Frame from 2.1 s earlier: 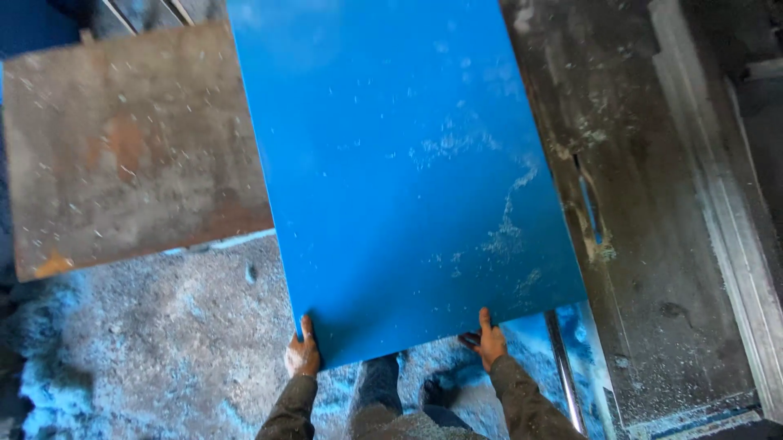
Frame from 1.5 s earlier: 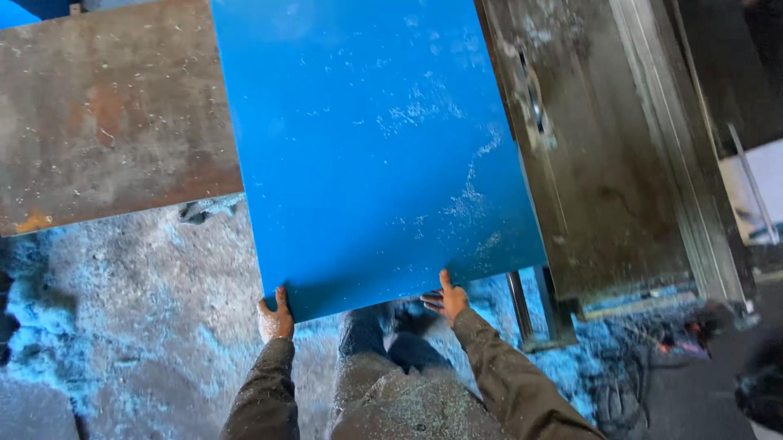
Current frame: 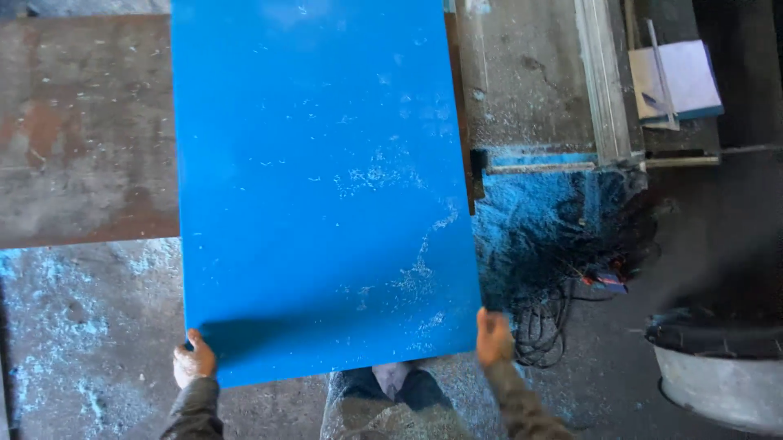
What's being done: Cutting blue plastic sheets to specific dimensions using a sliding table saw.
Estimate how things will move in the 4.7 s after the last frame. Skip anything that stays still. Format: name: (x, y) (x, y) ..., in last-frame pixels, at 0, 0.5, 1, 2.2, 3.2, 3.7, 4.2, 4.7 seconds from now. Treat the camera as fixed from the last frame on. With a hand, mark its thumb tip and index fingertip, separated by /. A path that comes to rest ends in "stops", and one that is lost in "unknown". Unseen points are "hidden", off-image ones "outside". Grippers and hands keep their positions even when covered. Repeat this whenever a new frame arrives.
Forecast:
large blue plastic sheet: (323, 177) (330, 187) (328, 205) (346, 235) (333, 242) (343, 251) (371, 257) (361, 246)
left hand: (191, 329)/(182, 349) (183, 295)/(196, 324) (168, 361)/(177, 375) (191, 382)/(203, 390) (173, 384)/(188, 397) (221, 290)/(171, 279) (329, 252)/(308, 198) (379, 285)/(376, 209)
right hand: (480, 313)/(482, 324) (493, 259)/(486, 286) (487, 323)/(484, 346) (514, 338)/(517, 369) (501, 340)/(503, 371) (505, 412)/(520, 436) outside outside

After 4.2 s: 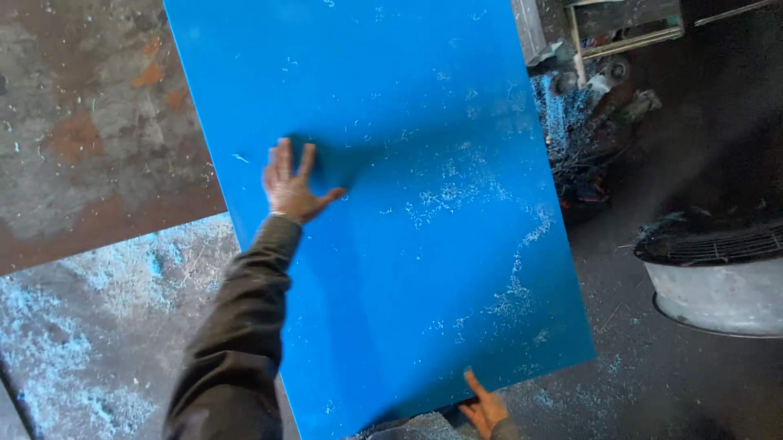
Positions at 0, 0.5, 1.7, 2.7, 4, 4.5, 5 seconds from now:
large blue plastic sheet: (385, 196) (373, 187) (370, 189) (370, 194) (355, 155) (342, 150) (345, 141)
left hand: (342, 196)/(309, 144) (398, 221)/(382, 143) (399, 217)/(384, 136) (394, 216)/(380, 134) (313, 385)/(310, 326) (307, 355)/(306, 294) (298, 336)/(299, 276)
right hand: (470, 374)/(470, 374) (436, 373)/(436, 369) (440, 377)/(435, 374) (422, 394)/(430, 375) (456, 340)/(463, 320) (492, 300)/(477, 247) (491, 282)/(475, 228)

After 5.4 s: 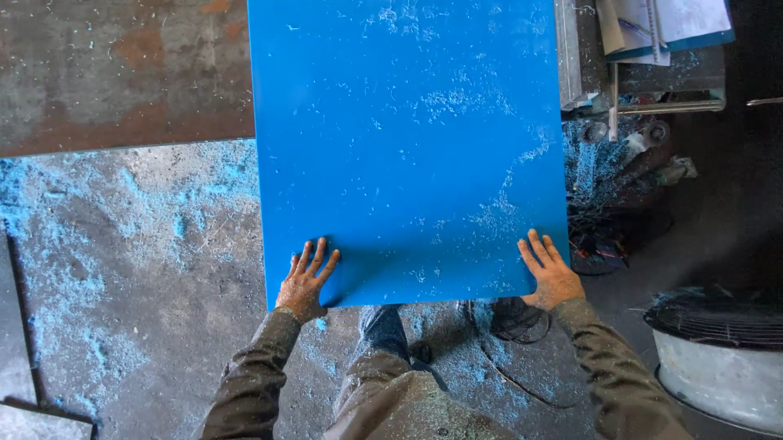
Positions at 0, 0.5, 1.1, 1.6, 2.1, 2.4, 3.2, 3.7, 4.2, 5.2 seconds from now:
large blue plastic sheet: (410, 147) (408, 130) (407, 126) (403, 114) (407, 112) (418, 109) (415, 105) (423, 113) (421, 112) (423, 121)
left hand: (326, 313)/(338, 252) (323, 283)/(336, 222) (320, 263)/(333, 197) (315, 249)/(327, 181) (318, 245)/(331, 176) (328, 247)/(343, 177) (334, 241)/(349, 170) (334, 236)/(346, 165) stops
right hand: (522, 300)/(517, 241) (521, 268)/(519, 211) (523, 248)/(522, 185) (525, 233)/(520, 169) (531, 231)/(527, 165) (541, 229)/(538, 164) (542, 225)/(543, 160) (543, 221)/(540, 155) (539, 216)/(536, 152) (538, 217)/(533, 152)

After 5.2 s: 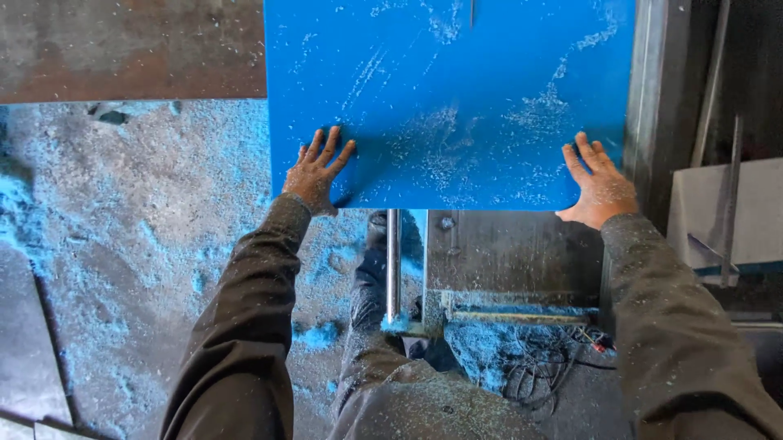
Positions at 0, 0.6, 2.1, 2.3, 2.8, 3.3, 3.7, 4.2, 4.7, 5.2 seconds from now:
large blue plastic sheet: (447, 104) (449, 109) (447, 123) (444, 123) (440, 132) (364, 206) (353, 207) (382, 215) (408, 178) (456, 162)
narrow blue plastic strip: hidden hidden hidden hidden hidden (603, 200) (635, 183) outside outside hidden
left hand: (335, 219)/(355, 144) (334, 218)/(355, 142) (337, 206)/(349, 128) (335, 205)/(346, 125) (332, 205)/(345, 126) (330, 299)/(340, 221) (317, 314)/(328, 233) (361, 336)/(356, 252) (302, 300)/(271, 293) (362, 272)/(346, 278)
right hand: (559, 218)/(563, 148) (565, 216)/(569, 144) (577, 208)/(584, 131) (576, 203)/(581, 127) (580, 207)/(584, 130) (632, 239)/(631, 158) (654, 230)/(675, 168) outside outside outside

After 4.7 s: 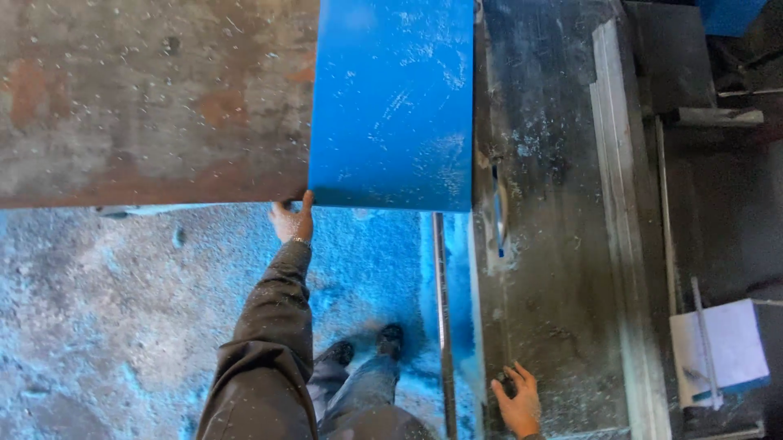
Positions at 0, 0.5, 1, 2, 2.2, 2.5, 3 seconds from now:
large blue plastic sheet: (391, 104) (420, 108) (402, 102) (379, 160) (383, 167) (382, 180) (395, 177)
rusty metal sliding saw table: (157, 103) (157, 103) (157, 103) (196, 81) (179, 90) (173, 110) (191, 87)
left hand: (311, 193)/(284, 193) (350, 193)/(337, 201) (304, 192)/(287, 205) (244, 169)/(261, 169) (244, 182)/(260, 182) (239, 204)/(250, 204) (307, 271)/(307, 263)
right hand: (493, 379)/(506, 365) (433, 387)/(446, 379) (414, 235)/(406, 239) (411, 322)/(412, 328) (414, 333)/(409, 337) (434, 359)/(419, 362) (436, 337)/(424, 337)

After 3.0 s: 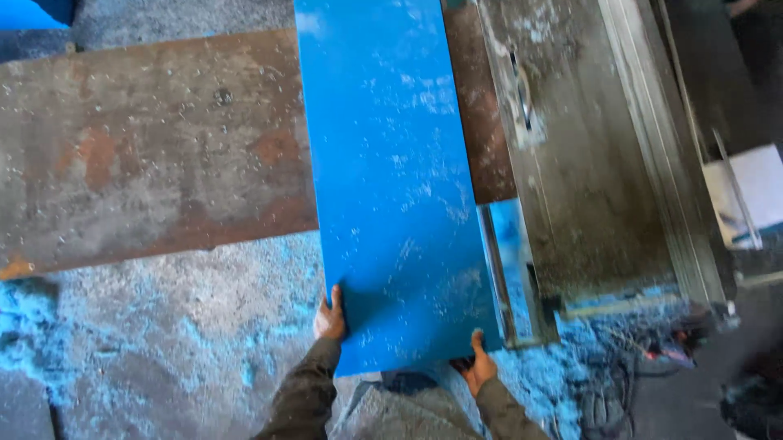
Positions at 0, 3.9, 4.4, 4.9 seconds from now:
large blue plastic sheet: (398, 183) outside outside (389, 41)
left hand: (337, 296)/(332, 286) outside outside outside

